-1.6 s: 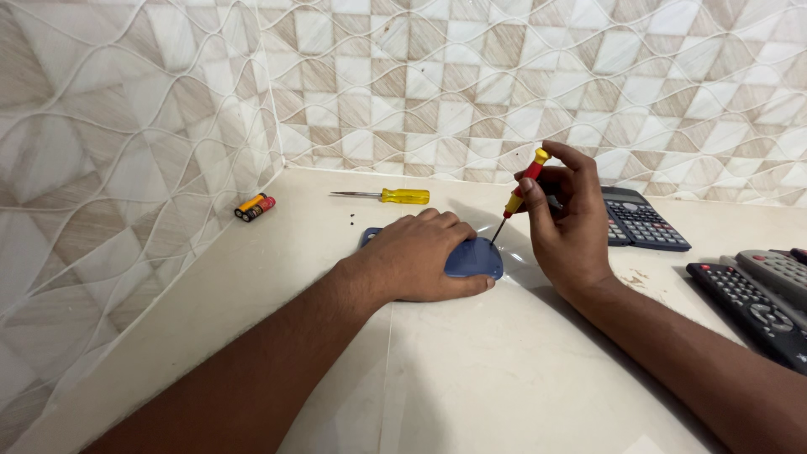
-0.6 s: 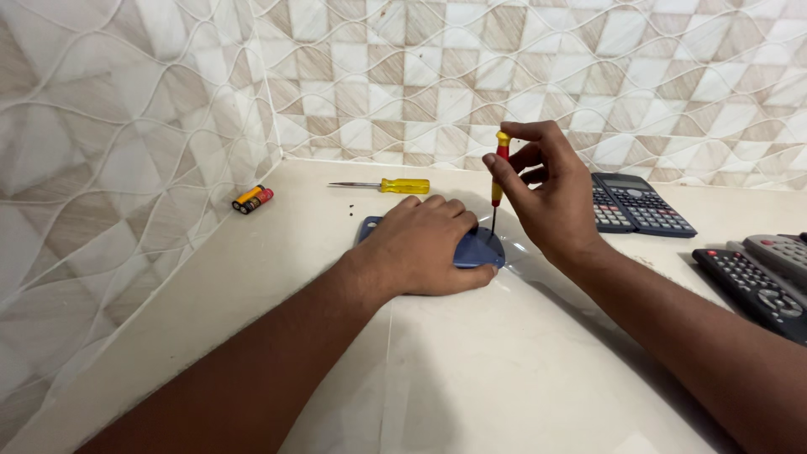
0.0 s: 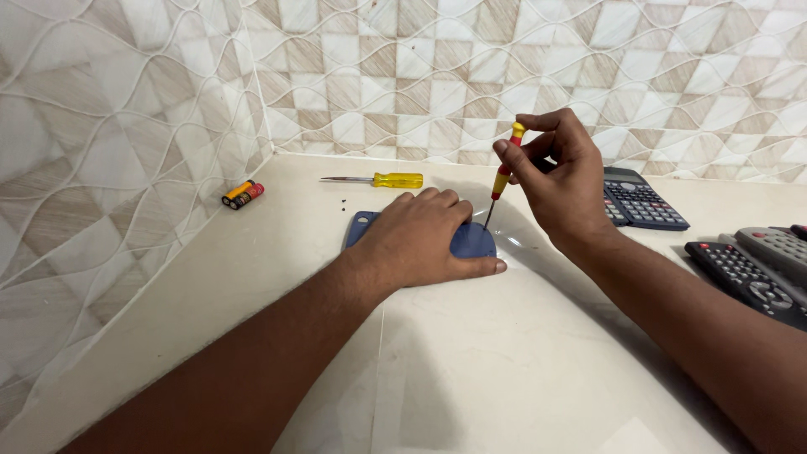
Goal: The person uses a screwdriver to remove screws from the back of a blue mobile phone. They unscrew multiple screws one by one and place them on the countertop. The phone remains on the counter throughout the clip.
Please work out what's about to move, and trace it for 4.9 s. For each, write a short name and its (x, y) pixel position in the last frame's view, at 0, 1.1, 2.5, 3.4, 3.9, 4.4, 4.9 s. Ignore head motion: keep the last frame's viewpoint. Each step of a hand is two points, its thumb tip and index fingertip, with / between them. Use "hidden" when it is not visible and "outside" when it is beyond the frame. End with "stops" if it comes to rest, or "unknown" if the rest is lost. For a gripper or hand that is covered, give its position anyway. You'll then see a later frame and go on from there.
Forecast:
right hand: (499, 148)/(518, 126) (490, 159)/(507, 124) (485, 159)/(505, 123) (489, 160)/(505, 121) (490, 154)/(513, 122) stops

